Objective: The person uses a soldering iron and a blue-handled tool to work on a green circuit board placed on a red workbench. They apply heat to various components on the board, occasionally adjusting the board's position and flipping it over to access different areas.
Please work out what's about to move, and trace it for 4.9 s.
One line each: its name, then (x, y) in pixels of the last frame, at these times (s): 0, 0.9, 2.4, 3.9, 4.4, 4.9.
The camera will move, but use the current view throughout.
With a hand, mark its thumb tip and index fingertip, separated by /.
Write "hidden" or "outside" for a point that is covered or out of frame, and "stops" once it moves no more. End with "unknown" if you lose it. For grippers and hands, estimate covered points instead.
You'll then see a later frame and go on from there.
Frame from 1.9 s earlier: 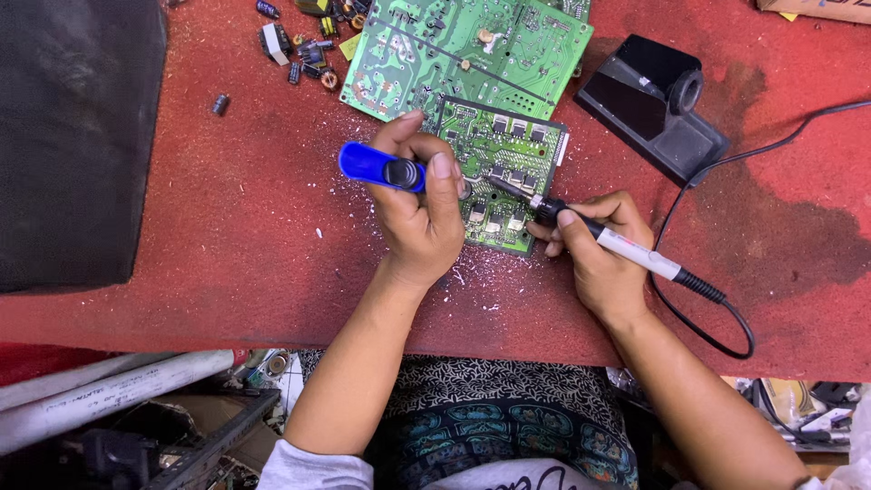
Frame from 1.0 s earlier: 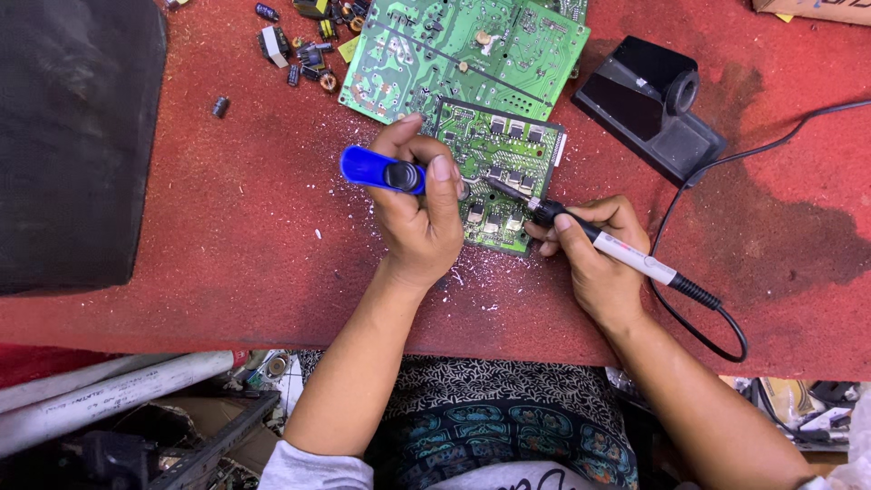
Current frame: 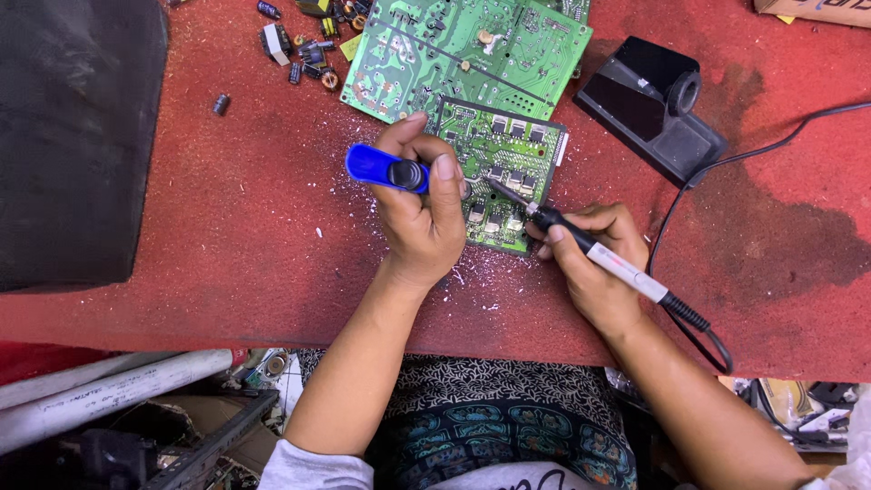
soldering iron with white and black handle: (592, 248) (573, 270) (568, 272) (559, 272) (562, 271) (566, 267)
blue and silver desoldering pump: (410, 174) (410, 178) (387, 182) (350, 185) (413, 122) (414, 129)
left hand: (442, 160)/(421, 122) (442, 163)/(424, 125) (415, 161)/(387, 125) (370, 158)/(339, 126) (430, 127)/(418, 125) (424, 144)/(419, 97)
right hand: (555, 229)/(575, 220) (535, 243)/(557, 235) (529, 246)/(551, 240) (523, 247)/(541, 237) (525, 245)/(541, 236) (529, 244)/(547, 231)

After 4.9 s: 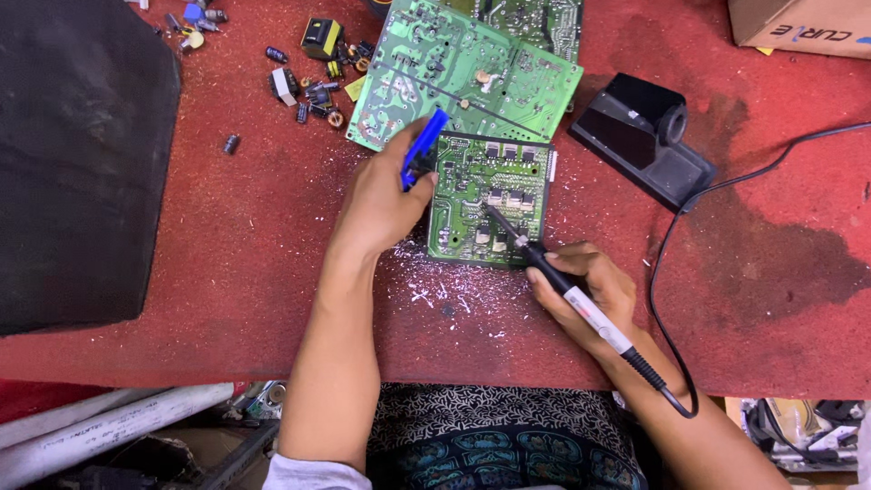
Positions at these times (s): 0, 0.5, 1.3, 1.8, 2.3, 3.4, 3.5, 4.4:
soldering iron with white and black handle: (570, 293) (571, 292) (570, 292) (576, 290) (575, 289) (555, 302) (556, 302) (580, 283)
right hand: (533, 271)/(549, 257) (535, 269)/(552, 257) (533, 267)/(552, 255) (541, 268)/(562, 258) (539, 269)/(560, 258) (520, 276)/(537, 270) (520, 276)/(539, 268) (538, 265)/(564, 253)

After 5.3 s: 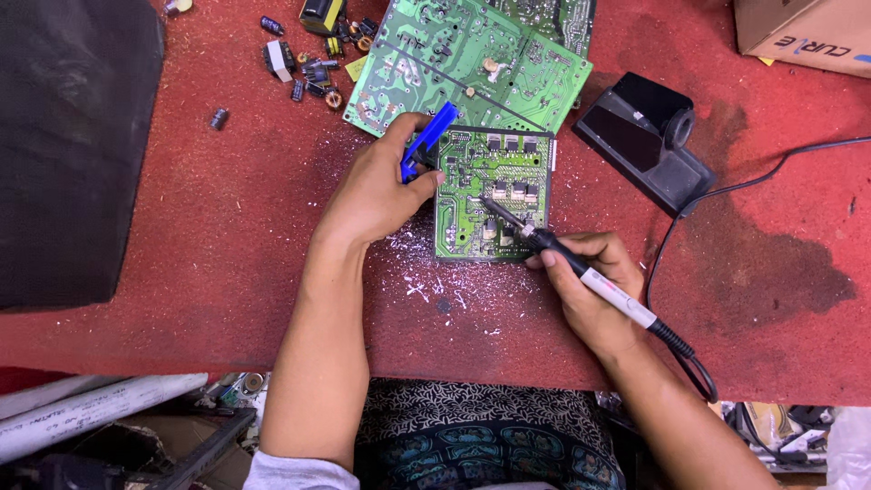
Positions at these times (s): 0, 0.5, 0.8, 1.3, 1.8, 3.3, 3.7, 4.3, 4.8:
soldering iron with white and black handle: (588, 274) (597, 263) (604, 260) (597, 263) (580, 282) (594, 269) (591, 272) (585, 273) (585, 276)
blue and silver desoldering pump: (421, 154) (420, 154) (419, 155) (418, 153) (418, 152) (396, 138) (321, 111) (368, 133) (404, 145)
left hand: (432, 178)/(433, 128) (431, 178)/(434, 129) (428, 173)/(433, 126) (425, 173)/(433, 131) (425, 172)/(432, 129) (433, 148)/(427, 124) (330, 84)/(318, 66) (385, 112)/(339, 70) (427, 130)/(385, 81)
right hand: (549, 253)/(564, 247) (554, 243)/(566, 242) (560, 236)/(570, 232) (556, 244)/(567, 237) (539, 263)/(560, 254) (551, 253)/(569, 248) (547, 258)/(565, 248) stops

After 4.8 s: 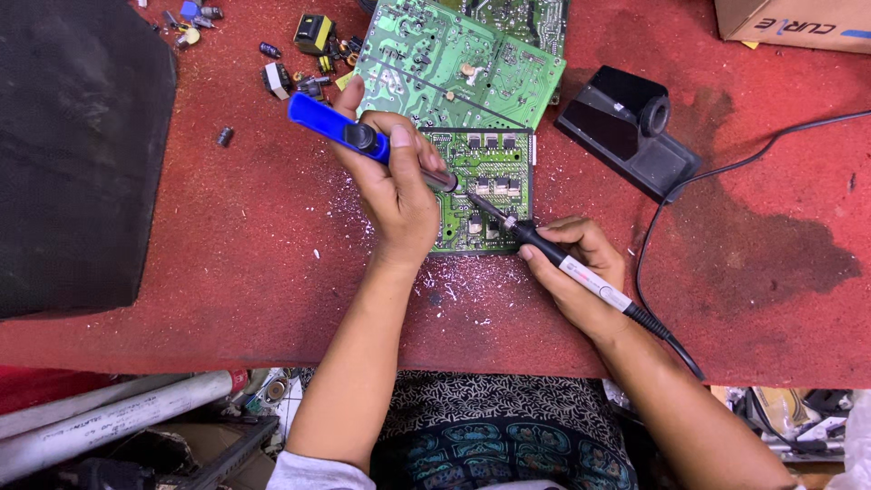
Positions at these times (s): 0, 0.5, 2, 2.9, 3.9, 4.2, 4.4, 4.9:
soldering iron with white and black handle: (566, 263) (567, 260) (566, 266) (563, 264) (553, 274) stops
blue and silver desoldering pump: (377, 146) (392, 147) (316, 130) (348, 127) (366, 133) stops
left hand: (396, 131)/(356, 90) (417, 133)/(378, 89) (299, 94)/(210, 29) (316, 112)/(331, 89) (361, 125)/(359, 90) stops

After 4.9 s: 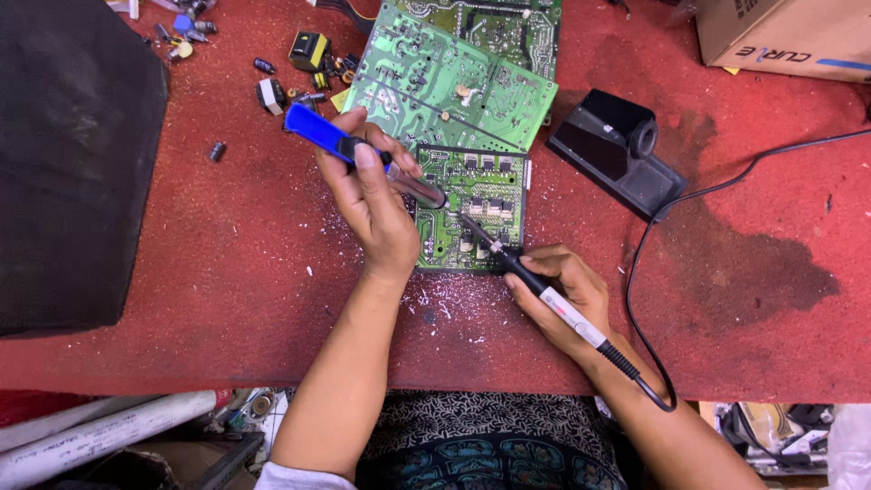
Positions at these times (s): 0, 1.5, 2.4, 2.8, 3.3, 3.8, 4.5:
soldering iron with white and black handle: (547, 294) (570, 261) (570, 269) (549, 296) (542, 297) (546, 294) (550, 294)
right hand: (510, 274)/(525, 263) (527, 248)/(537, 235) (531, 256)/(542, 244) (513, 281)/(531, 263) (508, 277)/(523, 265) (514, 276)/(529, 263) (515, 277)/(532, 263)

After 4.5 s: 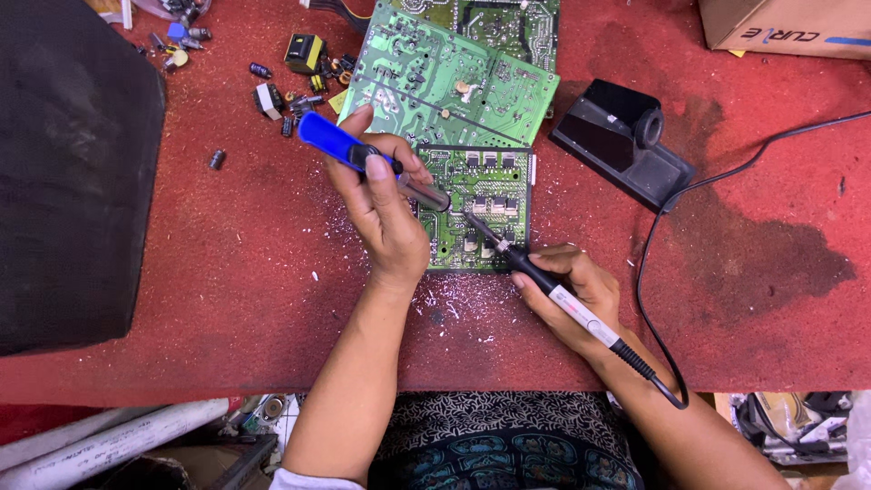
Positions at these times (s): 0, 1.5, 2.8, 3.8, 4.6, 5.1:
soldering iron with white and black handle: (557, 291) (554, 284) (583, 278) (561, 290) (556, 292) (554, 294)
blue and silver desoldering pump: (376, 162) (365, 159) (355, 153) (351, 167) (373, 171) (379, 173)
left hand: (373, 162)/(363, 113) (354, 158)/(328, 109) (403, 259)/(340, 120) (318, 167)/(337, 119) (359, 172)/(363, 127) (370, 177)/(373, 130)
right hand: (520, 275)/(537, 261) (513, 278)/(533, 260) (540, 261)/(567, 246) (524, 277)/(543, 258) stops

